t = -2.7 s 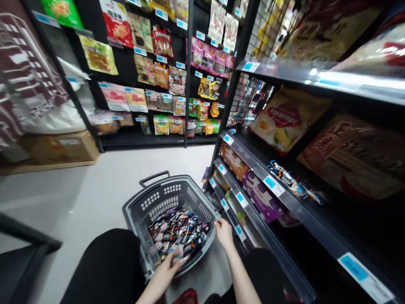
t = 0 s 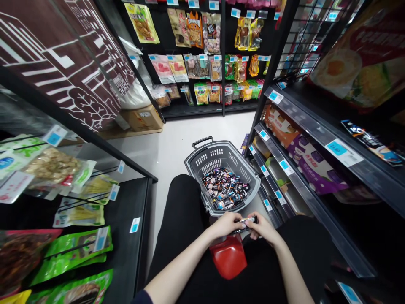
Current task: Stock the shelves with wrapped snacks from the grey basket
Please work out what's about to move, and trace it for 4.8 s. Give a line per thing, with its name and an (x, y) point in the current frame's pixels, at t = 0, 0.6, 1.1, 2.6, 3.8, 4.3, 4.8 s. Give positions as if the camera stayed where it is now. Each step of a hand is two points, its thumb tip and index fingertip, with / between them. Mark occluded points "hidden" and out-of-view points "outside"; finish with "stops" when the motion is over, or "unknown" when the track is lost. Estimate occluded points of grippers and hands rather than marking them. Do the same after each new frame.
black snack stick packet: (247, 221) (246, 218) (246, 217) (249, 226) (237, 197) hidden hidden
black snack stick packet: (363, 136) (363, 136) (363, 136) (363, 136) (363, 136) (366, 129) (367, 128)
left hand: (245, 226)/(243, 228) (243, 219)/(242, 223) (245, 219)/(241, 224) (239, 229)/(251, 237) (222, 193)/(223, 195) unknown
right hand: (244, 221)/(248, 219) (248, 217)/(248, 214) (249, 213)/(247, 211) (269, 211)/(265, 208) (256, 191)/(253, 196) (368, 141)/(371, 133) (375, 152)/(365, 146)

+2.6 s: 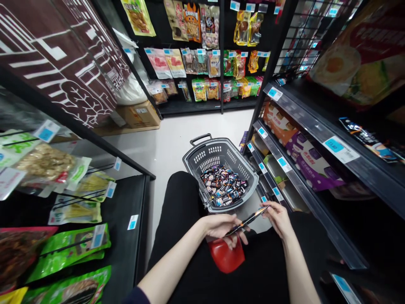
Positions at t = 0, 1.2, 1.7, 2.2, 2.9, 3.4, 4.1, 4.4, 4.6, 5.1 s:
black snack stick packet: (247, 221) (235, 194) hidden hidden hidden hidden hidden hidden hidden hidden
black snack stick packet: (359, 133) (359, 133) (362, 128) (363, 126) (231, 210) (230, 207) (239, 223) (247, 216) (248, 211) (244, 198)
left hand: (237, 225)/(249, 232) (220, 189)/(222, 192) unknown
right hand: (267, 207)/(263, 204) (255, 188)/(251, 192) (365, 138)/(369, 131) (372, 148)/(363, 143) (234, 222)/(235, 219) (236, 223)/(237, 221) (243, 208)/(244, 206) (256, 200)/(256, 204) (264, 198)/(264, 202) (266, 200)/(264, 202)

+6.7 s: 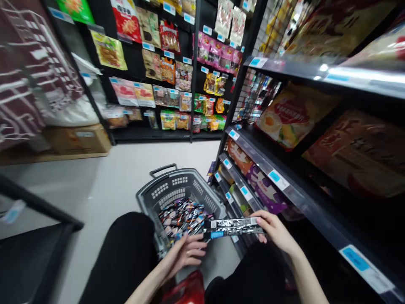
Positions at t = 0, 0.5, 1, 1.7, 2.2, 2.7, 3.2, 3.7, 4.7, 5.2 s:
black snack stick packet: (233, 227) (216, 248) (218, 251) (202, 229) hidden hidden hidden hidden hidden hidden
black snack stick packet: hidden hidden hidden hidden hidden hidden (316, 176) (204, 248) (205, 242) (210, 252)
left hand: (191, 233)/(204, 240) (202, 254)/(204, 253) (199, 267)/(207, 250) (179, 230)/(182, 232) (187, 232)/(190, 234) (189, 233)/(190, 233) (194, 233)/(194, 234) (185, 235)/(194, 231) (190, 251)/(197, 234) (191, 274)/(206, 248)
right hand: (257, 219)/(252, 218) (234, 240)/(232, 234) (241, 242)/(236, 236) (225, 211)/(225, 204) unknown

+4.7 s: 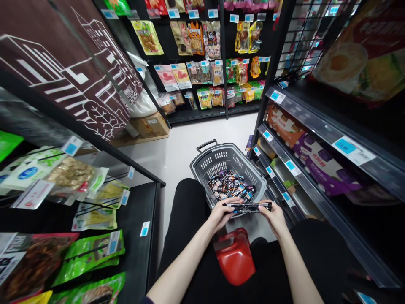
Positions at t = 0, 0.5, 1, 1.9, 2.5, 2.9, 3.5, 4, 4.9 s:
black snack stick packet: (247, 207) (253, 216) (253, 216) (255, 212) (253, 209) (260, 205) (249, 216) (252, 220) (252, 218)
left hand: (234, 211)/(239, 199) (236, 229)/(249, 212) (244, 227)/(250, 217) (241, 224)/(247, 213) (237, 220)/(241, 208) (241, 215)/(243, 205) (250, 228)/(246, 227) (245, 246)/(250, 233) (243, 219)/(253, 230)
right hand: (260, 207)/(260, 204) (267, 202)/(266, 200) (267, 202)/(266, 201) (271, 202)/(270, 201) (270, 202)/(268, 200) (281, 200)/(280, 199) (257, 205)/(258, 202) (267, 202)/(265, 205) (273, 201)/(270, 202)

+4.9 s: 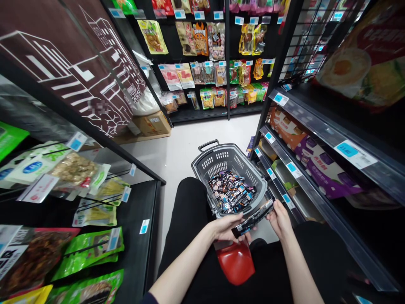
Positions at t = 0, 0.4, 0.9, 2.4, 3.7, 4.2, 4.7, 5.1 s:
black snack stick packet: hidden hidden hidden hidden hidden (308, 92) (321, 123) (240, 212)
left hand: (244, 219)/(254, 230) (248, 233)/(247, 229) (248, 225)/(246, 226) unknown
right hand: (274, 201)/(271, 202) (271, 205)/(267, 199) (269, 204)/(267, 202) (270, 154)/(268, 151) (284, 86)/(291, 82) (308, 106)/(312, 106) (321, 140)/(330, 116) (242, 214)/(237, 214)

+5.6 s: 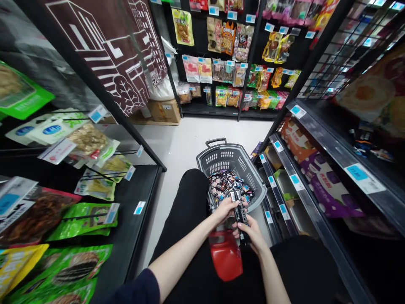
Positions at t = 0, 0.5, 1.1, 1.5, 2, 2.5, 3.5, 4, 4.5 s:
black snack stick packet: (240, 216) (236, 212) (237, 210) (234, 207) (232, 210) (234, 206) (250, 207) (250, 224) (272, 214)
left hand: (241, 202)/(244, 199) (230, 190)/(236, 191) (237, 196)/(237, 192) (232, 192)/(232, 189) (230, 192)/(229, 190) (227, 190)/(227, 188) (236, 198)/(236, 201) (251, 230)/(250, 232) (245, 221)/(248, 222)
right hand: (238, 222)/(236, 218) (237, 221)/(236, 220) (241, 218)/(239, 213) (242, 217)/(239, 209) (244, 220)/(239, 211) (241, 218)/(242, 213) (273, 209)/(270, 208) (264, 214)/(261, 214) (295, 216)/(294, 216)

